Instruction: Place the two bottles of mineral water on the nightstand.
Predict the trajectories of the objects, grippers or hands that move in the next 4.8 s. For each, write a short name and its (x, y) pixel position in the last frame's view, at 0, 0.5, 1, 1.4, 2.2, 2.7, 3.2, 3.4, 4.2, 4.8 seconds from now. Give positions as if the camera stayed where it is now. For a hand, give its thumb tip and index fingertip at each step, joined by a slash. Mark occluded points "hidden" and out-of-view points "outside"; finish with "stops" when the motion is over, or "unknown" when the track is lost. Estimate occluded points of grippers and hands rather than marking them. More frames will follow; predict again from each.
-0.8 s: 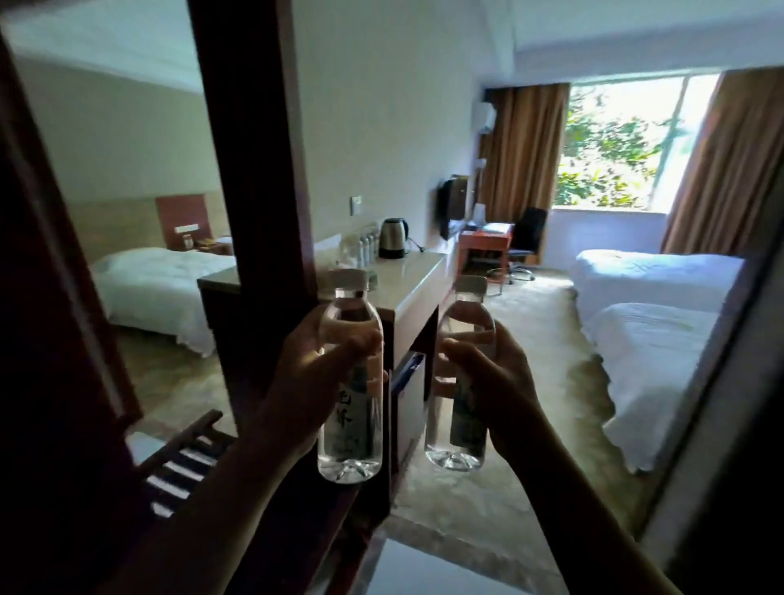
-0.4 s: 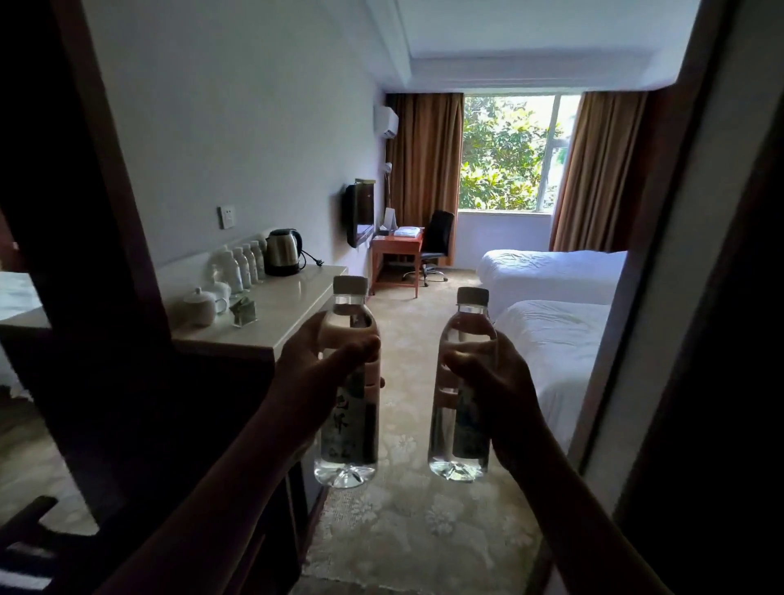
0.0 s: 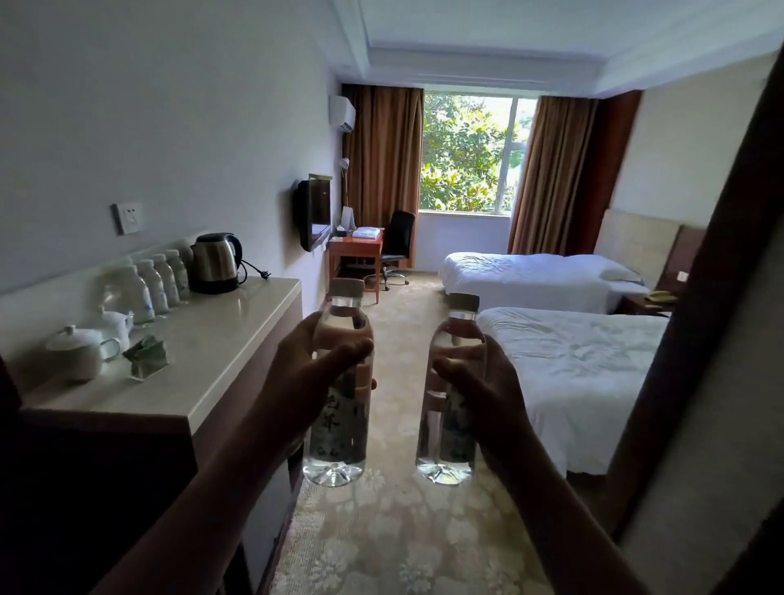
clear water bottle with white cap: (339, 386) (393, 275) (415, 234) (401, 219) (412, 207) (407, 201) (411, 196) (419, 196) (483, 200) (522, 203)
clear water bottle with white cap: (452, 393) (448, 285) (450, 244) (426, 225) (434, 209) (426, 205) (425, 200) (433, 199) (491, 204) (529, 207)
left hand: (366, 343)/(363, 328) (410, 252)/(406, 247) (424, 218)/(420, 216) (410, 206)/(407, 204) (416, 199)/(416, 198) (411, 194)/(410, 195) (415, 190)/(414, 191) (423, 190)/(423, 190) (488, 195)/(490, 195) (526, 199)/(529, 199)
right hand: (431, 357)/(443, 329) (438, 261)/(445, 257) (443, 228)/(447, 227) (421, 212)/(425, 211) (432, 201)/(434, 199) (424, 198)/(426, 198) (423, 193)/(427, 193) (431, 193)/(435, 193) (491, 200)/(497, 199) (530, 202)/(537, 203)

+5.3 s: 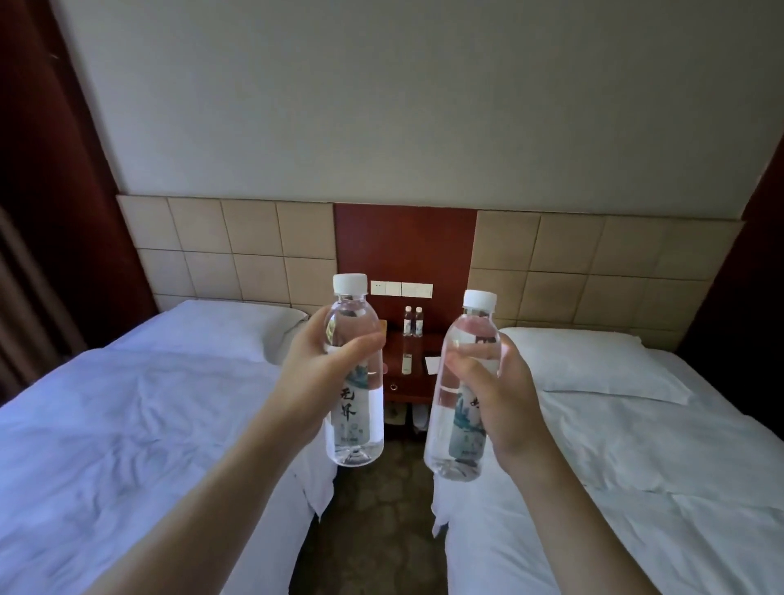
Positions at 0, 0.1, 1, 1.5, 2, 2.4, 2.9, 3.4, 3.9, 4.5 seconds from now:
clear water bottle with white cap: (354, 374) (358, 340) (389, 240) (401, 270) (398, 310) (396, 317) (396, 322) stops
clear water bottle with white cap: (464, 388) (452, 352) (432, 251) (434, 275) (431, 320) (429, 325) stops
left hand: (381, 341)/(375, 319) (381, 314)/(376, 300) (400, 234)/(396, 229) (408, 272)/(405, 264) (403, 314)/(400, 305) (401, 320)/(398, 312) (399, 328)/(398, 320) stops
right hand: (449, 348)/(461, 328) (436, 314)/(449, 301) (426, 243)/(431, 236) (429, 273)/(435, 268) (426, 323)/(431, 315) (424, 326)/(432, 319) (425, 337)/(429, 331) stops

